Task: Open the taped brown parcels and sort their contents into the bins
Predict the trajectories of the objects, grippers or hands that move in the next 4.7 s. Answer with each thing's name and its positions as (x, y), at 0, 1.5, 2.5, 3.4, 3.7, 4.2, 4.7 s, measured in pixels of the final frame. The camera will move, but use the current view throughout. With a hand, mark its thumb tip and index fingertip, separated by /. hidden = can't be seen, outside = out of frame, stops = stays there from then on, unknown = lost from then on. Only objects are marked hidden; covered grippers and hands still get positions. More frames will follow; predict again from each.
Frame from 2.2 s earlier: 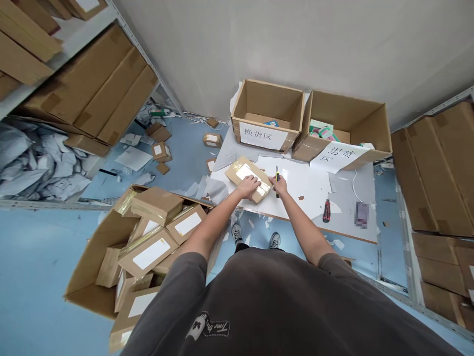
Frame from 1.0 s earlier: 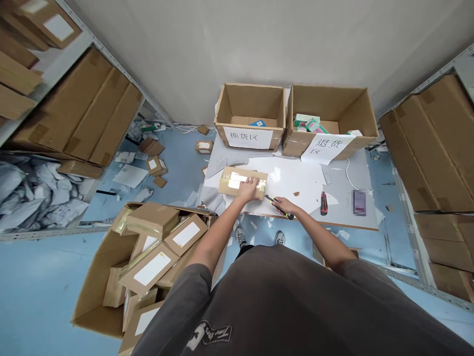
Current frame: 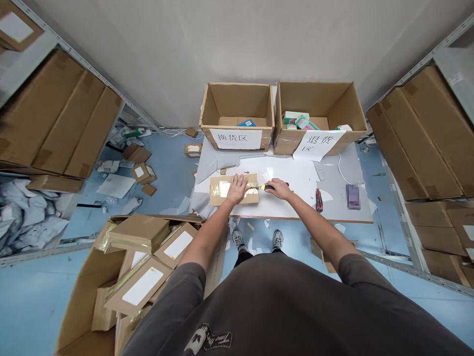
yellow and black utility knife: (267, 188) (289, 193) (293, 193) stops
left hand: (250, 190)/(248, 178) (251, 186)/(248, 178) (221, 176)/(221, 173) (231, 202)/(235, 210) (242, 218)/(238, 212) (245, 221)/(243, 220) (245, 222)/(244, 219)
right hand: (266, 190)/(265, 185) (291, 185)/(290, 192) (251, 183)/(260, 176) (255, 184)/(259, 175) (255, 188)/(255, 189) (250, 185)/(246, 179) (237, 180)/(230, 169)

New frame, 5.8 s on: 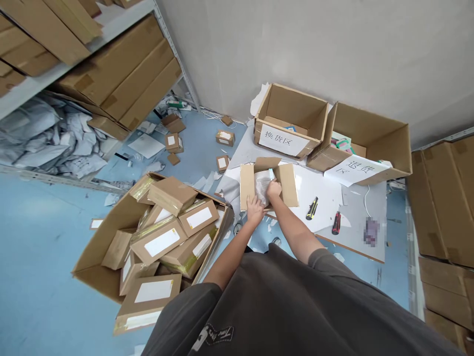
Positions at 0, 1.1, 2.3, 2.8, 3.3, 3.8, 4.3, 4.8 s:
long taped brown parcel: (267, 185) (247, 175) stops
white wrapping sheet: (264, 184) (294, 183) (312, 193) (336, 208) (337, 214) stops
green and white product box: hidden (294, 200) (285, 196) (285, 200) (284, 198) (309, 188) (317, 181) (319, 174)
left hand: (266, 211)/(265, 208) (242, 201)/(243, 197) (290, 210)/(290, 202) (280, 207)/(277, 200) (279, 206)/(278, 201) (298, 196)/(290, 182) (311, 208)/(321, 191) (308, 191)/(303, 173)
right hand: (272, 185)/(275, 179) (301, 197)/(304, 197) (305, 197)/(304, 194) (311, 208)/(313, 207) (287, 199)/(291, 201) (318, 200)/(319, 193) (326, 195)/(328, 188) (323, 190)/(322, 175)

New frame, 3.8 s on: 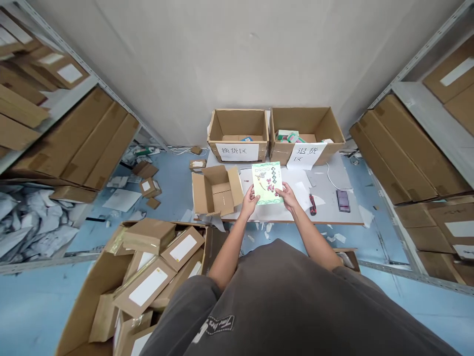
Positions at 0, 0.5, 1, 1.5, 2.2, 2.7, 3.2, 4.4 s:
green and white product box: (267, 183) (263, 172) (260, 165) (261, 168) (260, 166) (257, 167) (261, 155) (240, 138)
left hand: (261, 194)/(254, 184) (273, 199)/(273, 182) (259, 186)/(250, 173) (258, 184)/(237, 173) (275, 195)/(270, 173) (256, 182)/(240, 163) (269, 169)/(258, 146) (258, 169)/(255, 153)
right hand: (275, 190)/(278, 184) (275, 184)/(278, 177) (267, 181)/(267, 169) (265, 182)/(269, 165) (271, 179)/(270, 163) (260, 195)/(266, 167) (268, 182)/(276, 153) (281, 164)/(283, 152)

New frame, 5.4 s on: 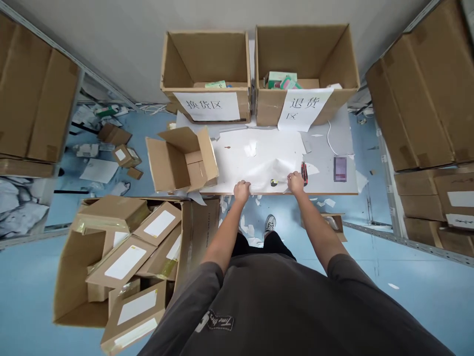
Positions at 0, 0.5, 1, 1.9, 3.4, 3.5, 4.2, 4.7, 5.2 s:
long taped brown parcel: (182, 160) (182, 160) (182, 160) (187, 165) (395, 285) (392, 286) hidden hidden hidden
white wrapping sheet: (270, 177) (246, 153) (164, 179) (164, 170) (435, 273) (429, 287) hidden hidden hidden
small brown parcel with white label: (136, 313) (136, 313) (136, 313) (136, 313) (136, 313) (136, 313) (136, 313) (136, 313) (149, 314)
left hand: (247, 187)/(250, 186) (241, 170)/(246, 169) (194, 168)/(198, 162) (187, 194)/(193, 193) (368, 284)/(381, 290) (363, 282)/(379, 288) (303, 188)/(306, 170) (124, 272)/(99, 266) (136, 318)/(126, 323)
right hand: (289, 178)/(286, 178) (270, 156)/(267, 154) (203, 170)/(201, 171) (207, 190)/(207, 184) (362, 292)/(385, 296) (368, 294)/(392, 299) (331, 189)/(342, 171) (158, 224)/(138, 209) (135, 311)/(116, 309)

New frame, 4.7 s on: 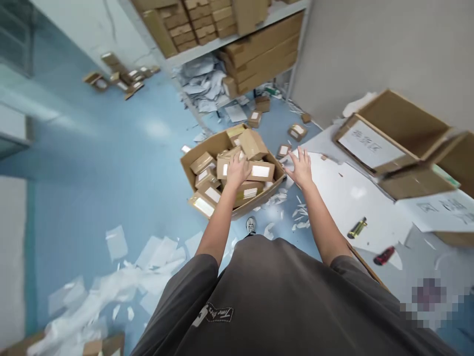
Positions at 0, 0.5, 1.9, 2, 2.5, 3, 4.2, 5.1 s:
small brown parcel with white label: (207, 199) (213, 202) (328, 169) (335, 174) (329, 188) (340, 183) (333, 188) (338, 186)
left hand: (250, 170)/(248, 156) (206, 196)/(198, 192) (327, 156)/(324, 147) (332, 163)/(329, 152) (325, 200)/(328, 184) (330, 188)/(336, 179) (341, 175)/(338, 165) (340, 177)/(339, 169)
right hand: (285, 168)/(289, 151) (214, 192)/(209, 181) (317, 183)/(337, 166) (324, 184)/(344, 173) (324, 200)/(337, 190) (338, 196)/(347, 191) (353, 183)/(360, 182) (354, 189)/(359, 185)

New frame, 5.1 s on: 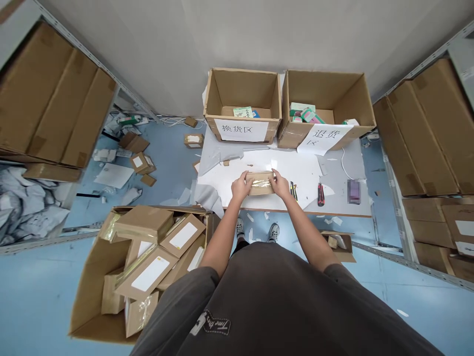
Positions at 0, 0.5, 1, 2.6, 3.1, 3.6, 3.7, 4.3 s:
small brown parcel with white label: (260, 183) (260, 178) (257, 187) (263, 184) (259, 185) (251, 183) stops
left hand: (253, 180)/(247, 171) (256, 188)/(251, 174) (251, 178)/(245, 169) (259, 203)/(247, 188) (256, 202)/(253, 187) (255, 201)/(243, 186) (254, 201)/(243, 186) (254, 202)/(248, 187)
right hand: (270, 179)/(271, 170) (268, 188)/(269, 175) (269, 177)/(270, 169) (262, 204)/(257, 192) (267, 203)/(265, 191) (259, 203)/(253, 192) (260, 203)/(257, 190) (264, 198)/(262, 186)

